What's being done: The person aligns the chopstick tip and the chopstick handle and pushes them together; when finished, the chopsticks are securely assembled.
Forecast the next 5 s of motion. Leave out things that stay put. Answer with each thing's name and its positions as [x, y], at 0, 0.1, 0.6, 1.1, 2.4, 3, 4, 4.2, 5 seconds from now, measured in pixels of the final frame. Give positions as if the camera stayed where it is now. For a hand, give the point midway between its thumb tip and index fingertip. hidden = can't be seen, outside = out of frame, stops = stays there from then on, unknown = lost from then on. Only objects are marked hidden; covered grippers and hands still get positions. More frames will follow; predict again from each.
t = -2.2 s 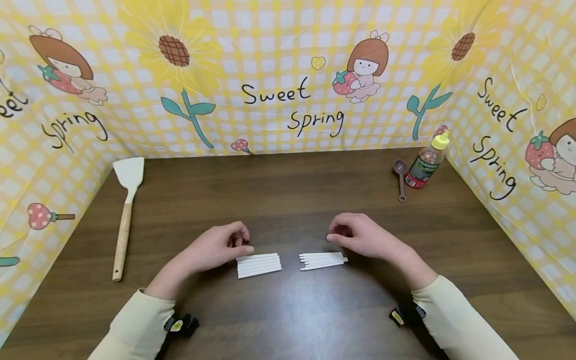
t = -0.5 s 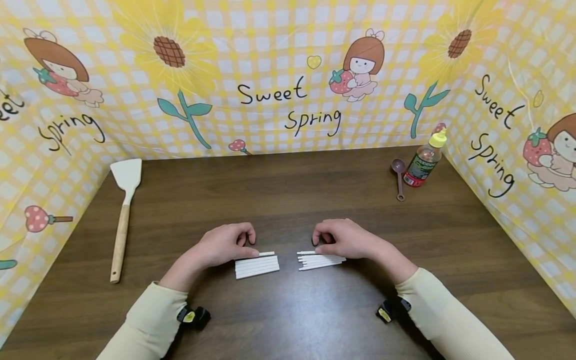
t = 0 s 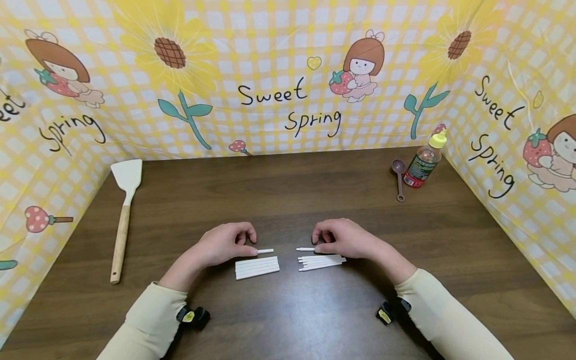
white chopstick handle: [256, 252] [256, 252] [254, 249] [254, 246] [263, 232] [265, 231] [270, 234] stops
white chopstick tip: [315, 249] [315, 249] [315, 246] [316, 242] [305, 229] [298, 231] [295, 233] stops
left hand: [247, 246] [246, 247] [244, 249] [243, 247] [256, 232] [259, 232] [264, 235] stops
right hand: [305, 245] [305, 245] [306, 246] [308, 242] [294, 230] [287, 231] [284, 233] stops

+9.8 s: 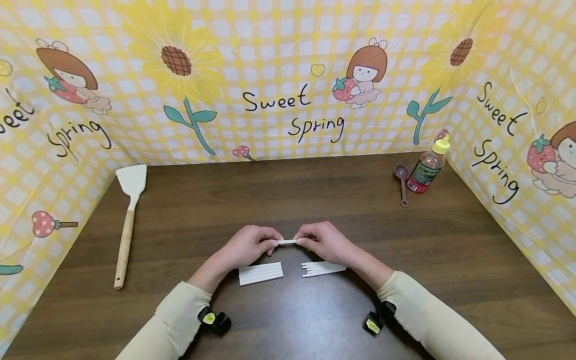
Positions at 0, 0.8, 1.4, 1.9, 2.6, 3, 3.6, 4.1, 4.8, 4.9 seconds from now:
white chopstick handle: [277, 242] [272, 241] [272, 239] [267, 231] [253, 219] [235, 213] [226, 212] [226, 213] hidden hidden
white chopstick tip: [296, 241] [295, 241] [296, 238] [296, 225] [281, 210] [263, 201] [253, 199] stops
left hand: [271, 242] [267, 242] [265, 239] [258, 231] [242, 220] [227, 212] [219, 212] [218, 213] [234, 212] [242, 219]
right hand: [286, 242] [286, 241] [287, 237] [295, 219] [296, 218] [296, 219] [295, 220] [295, 220] stops

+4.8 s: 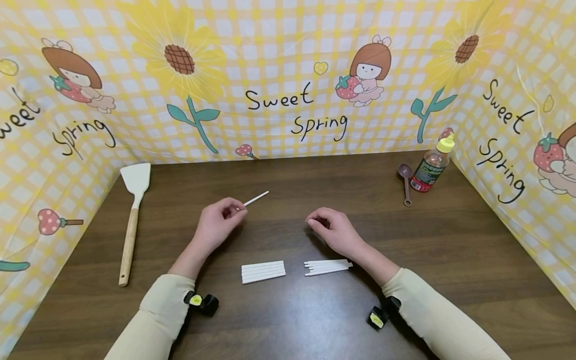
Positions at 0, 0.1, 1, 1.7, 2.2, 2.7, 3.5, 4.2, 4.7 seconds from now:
white chopstick handle: [262, 264] [262, 264] [262, 264] [263, 264] [264, 263] [264, 258] [265, 255] [265, 249] [262, 241]
white chopstick tip: [326, 261] [326, 261] [326, 261] [324, 261] [323, 261] [321, 256] [321, 254] [319, 245] [317, 238]
left hand: [237, 211] [245, 217] [258, 250] [255, 258] [256, 258] [255, 255] [256, 255] [256, 249] [256, 240]
right hand: [297, 222] [297, 223] [298, 242] [310, 254] [311, 257] [310, 254] [311, 253] [309, 245] [306, 239]

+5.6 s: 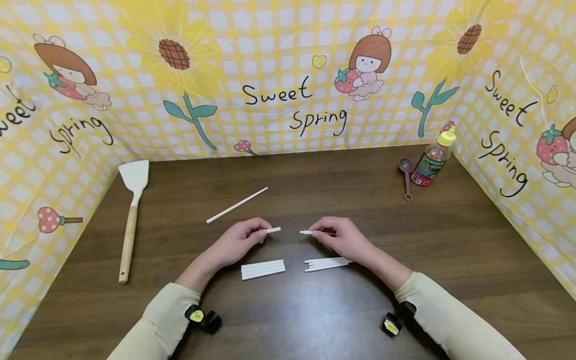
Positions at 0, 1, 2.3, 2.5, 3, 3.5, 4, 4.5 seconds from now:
white chopstick handle: [266, 231] [271, 233] [272, 236] [272, 236] [273, 237] stops
white chopstick tip: [317, 233] [309, 233] [304, 234] stops
left hand: [260, 233] [265, 234] [266, 236] [267, 237] [268, 238] stops
right hand: [300, 234] [293, 234] stops

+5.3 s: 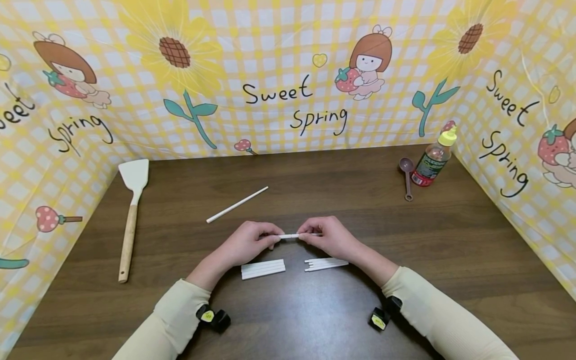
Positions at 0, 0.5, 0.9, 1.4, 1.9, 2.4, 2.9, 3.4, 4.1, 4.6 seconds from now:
white chopstick handle: [279, 237] [279, 237] [279, 237] [279, 238] [275, 236] [272, 235] [270, 233] [265, 224] [251, 217] [241, 213]
white chopstick tip: [303, 235] [304, 236] [304, 236] [303, 236] [303, 235] [303, 235] [304, 234] [299, 221] [280, 206] [268, 199]
left hand: [273, 238] [273, 239] [273, 239] [273, 239] [271, 237] [267, 235] [264, 233] [256, 225] [241, 217] [232, 214]
right hand: [289, 236] [289, 237] [289, 236] [289, 237] [288, 236] [289, 235] [290, 234] [295, 221] stops

